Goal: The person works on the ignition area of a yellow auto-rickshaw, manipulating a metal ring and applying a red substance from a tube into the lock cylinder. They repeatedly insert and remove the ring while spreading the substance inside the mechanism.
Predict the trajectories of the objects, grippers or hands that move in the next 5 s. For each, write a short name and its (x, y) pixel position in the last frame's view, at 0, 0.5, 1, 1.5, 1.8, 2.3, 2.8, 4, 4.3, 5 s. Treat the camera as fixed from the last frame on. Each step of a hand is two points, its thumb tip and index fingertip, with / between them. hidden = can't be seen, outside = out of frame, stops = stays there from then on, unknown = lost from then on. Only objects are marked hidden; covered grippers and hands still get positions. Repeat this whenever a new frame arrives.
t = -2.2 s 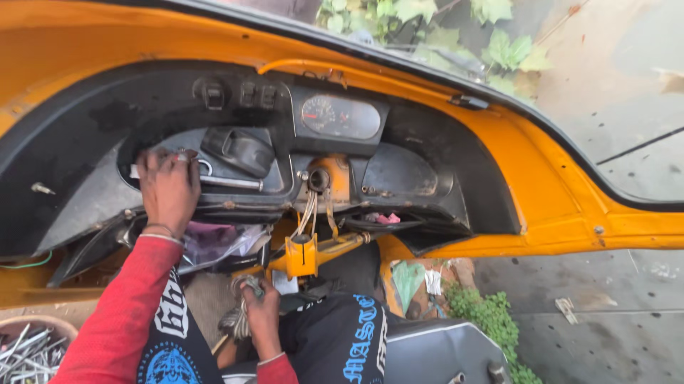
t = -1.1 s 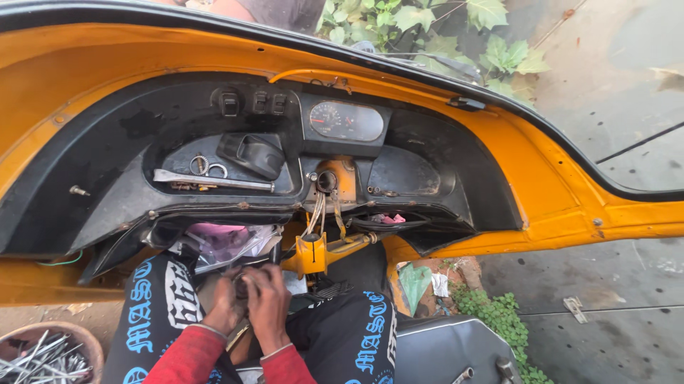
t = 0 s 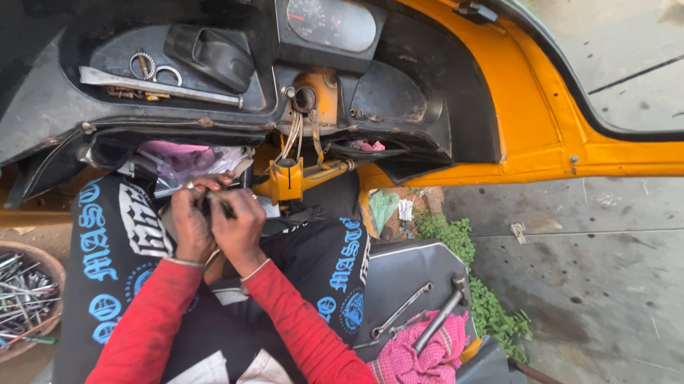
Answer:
metal bearing ring: (205, 198) (196, 196) (203, 211) (216, 213) (213, 217) hidden hidden hidden hidden hidden
grey striped rag: (219, 205) (224, 222) (210, 225) (237, 222) (224, 240) (214, 224) hidden (252, 233) (244, 235) (226, 241)
left hand: (199, 190)/(217, 190) (174, 187)/(193, 177) (192, 197)/(204, 200) (202, 196)/(220, 182) (206, 193)/(223, 183) (196, 202)/(207, 201) (246, 235)/(249, 237) (224, 205)/(249, 210) (217, 201)/(242, 199) (220, 211)/(228, 202)
right hand: (215, 200)/(218, 196) (218, 205)/(220, 197) (203, 232)/(195, 218) (243, 210)/(234, 197) (219, 221)/(207, 207) (206, 216)/(210, 210) (242, 229)/(239, 215) (245, 229)/(246, 222) (226, 235)/(223, 229) (222, 254)/(217, 245)

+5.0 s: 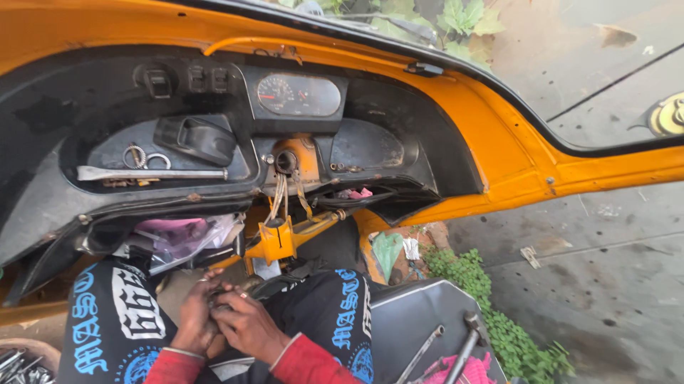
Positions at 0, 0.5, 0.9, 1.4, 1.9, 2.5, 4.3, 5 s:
metal bearing ring: hidden (160, 242) (155, 163) (189, 221) (223, 242) (353, 182) hidden (278, 162)
grey striped rag: (222, 307) (244, 302) (247, 301) (249, 306) (246, 283) (328, 241) (284, 299) (448, 361)
left hand: (215, 277)/(223, 267) (132, 208)/(150, 205) (127, 134)/(137, 127) (133, 189)/(185, 186) (167, 214)/(220, 209) (188, 229)/(217, 228) (257, 349)/(275, 330) outside/(451, 382)
right hand: (219, 322)/(213, 313) (270, 307)/(263, 302) (261, 308)/(255, 304) (256, 289)/(255, 285) (236, 251)/(232, 252) (362, 185)/(352, 187) (236, 316)/(246, 304) (465, 355)/(467, 360)

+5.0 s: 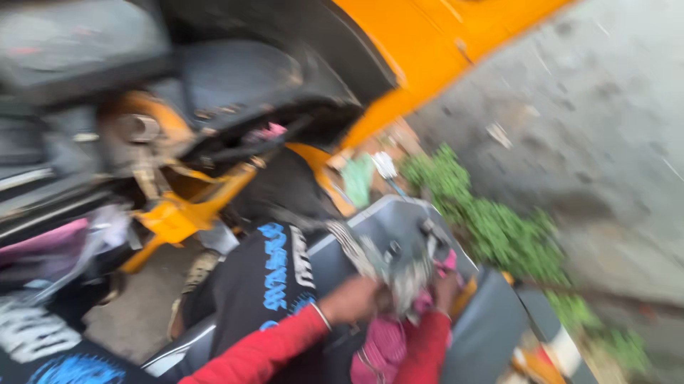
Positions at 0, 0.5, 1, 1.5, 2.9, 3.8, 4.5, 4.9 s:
grey striped rag: (393, 275) (331, 268) stops
steel hammer: (431, 245) (431, 245) hidden hidden (428, 248) (459, 244) (261, 171) (151, 154)
left hand: (395, 304)/(397, 295) (296, 263)/(308, 252) (217, 274)/(213, 261) (212, 279)/(208, 262) (166, 267)/(167, 253) (135, 258)/(128, 241) (166, 226)/(150, 197) (186, 190)/(153, 159)
right hand: (430, 257)/(435, 259) (505, 242)/(508, 215) (400, 307)/(403, 215) (312, 275)/(327, 251) (399, 238)/(428, 236) (433, 252)/(438, 249) (276, 198)/(278, 199) (168, 171)/(181, 176)

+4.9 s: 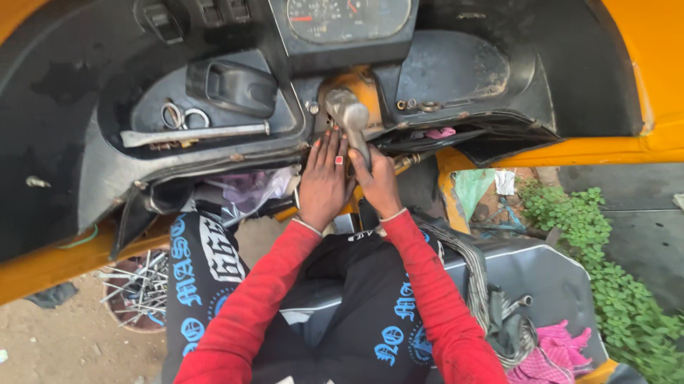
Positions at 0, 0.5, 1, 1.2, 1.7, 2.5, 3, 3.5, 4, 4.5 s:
steel hammer: (357, 139) (388, 139) (383, 144) (376, 139) (507, 269) (492, 300) (480, 325) stops
white and blue grease tube: hidden hidden hidden hidden hidden outside outside (214, 276) (285, 237) (278, 234)
left hand: (357, 173)/(341, 135) (359, 158)/(337, 123) (361, 156)/(336, 120) (362, 160)/(338, 120) (202, 208)/(188, 185) outside outside (232, 272)/(213, 248) (298, 237)/(292, 223) (293, 235)/(275, 217)
right hand: (351, 151)/(354, 156) (380, 147)/(375, 160) (376, 151)/(372, 165) (374, 153)/(375, 156) (490, 278)/(524, 282) (498, 260)/(517, 250) (369, 245)/(376, 224) (322, 223)/(320, 207) (337, 212)/(333, 205) (338, 208)/(333, 204)

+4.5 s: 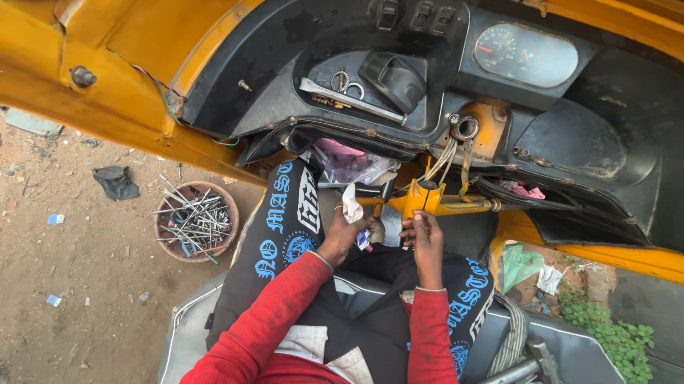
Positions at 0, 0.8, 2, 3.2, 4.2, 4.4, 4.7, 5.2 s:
white and blue grease tube: (356, 215) (369, 225) (377, 220) (370, 228) (423, 230) (413, 229) (415, 228) (435, 231)
left hand: (369, 222)/(358, 201) (390, 229)/(376, 217) (394, 225)/(388, 216) (390, 206)/(383, 198) (387, 202)/(395, 210) (394, 213)/(400, 221) (396, 218)/(400, 225) (397, 216)/(395, 219)
right hand: (418, 216)/(412, 212) (410, 215)/(405, 213) (386, 226)/(384, 212) (392, 216)/(381, 215) (432, 218)/(420, 211) (423, 216)/(408, 217) (425, 216)/(413, 221) (457, 216)/(434, 211)

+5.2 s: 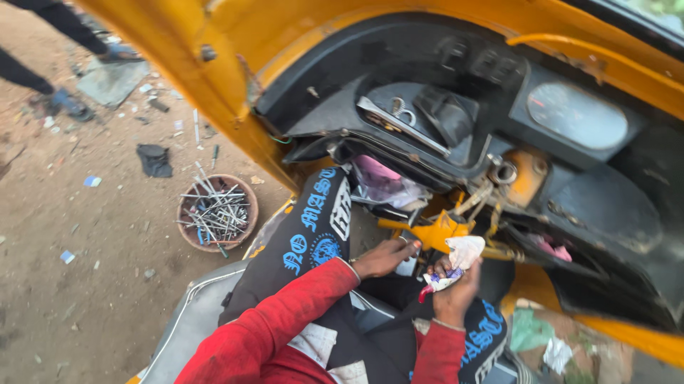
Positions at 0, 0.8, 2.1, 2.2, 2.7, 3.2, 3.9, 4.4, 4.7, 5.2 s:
white and blue grease tube: (453, 267) (490, 255) (452, 225) (437, 227) (404, 244) (397, 247) stops
left hand: (418, 244)/(414, 248) (416, 258)/(414, 257) (442, 239)/(480, 217) (444, 234)/(468, 215) (417, 259)/(410, 250) (405, 262)/(388, 257) (401, 261)/(383, 251) stops
right hand: (478, 257)/(456, 247) (489, 245)/(493, 238) (499, 200)/(458, 195) (498, 210)/(452, 206) (430, 243)/(429, 225) (431, 244)/(414, 234) (499, 202)/(514, 184) (490, 202)/(501, 186) (496, 199)/(503, 185) (499, 194)/(502, 183)

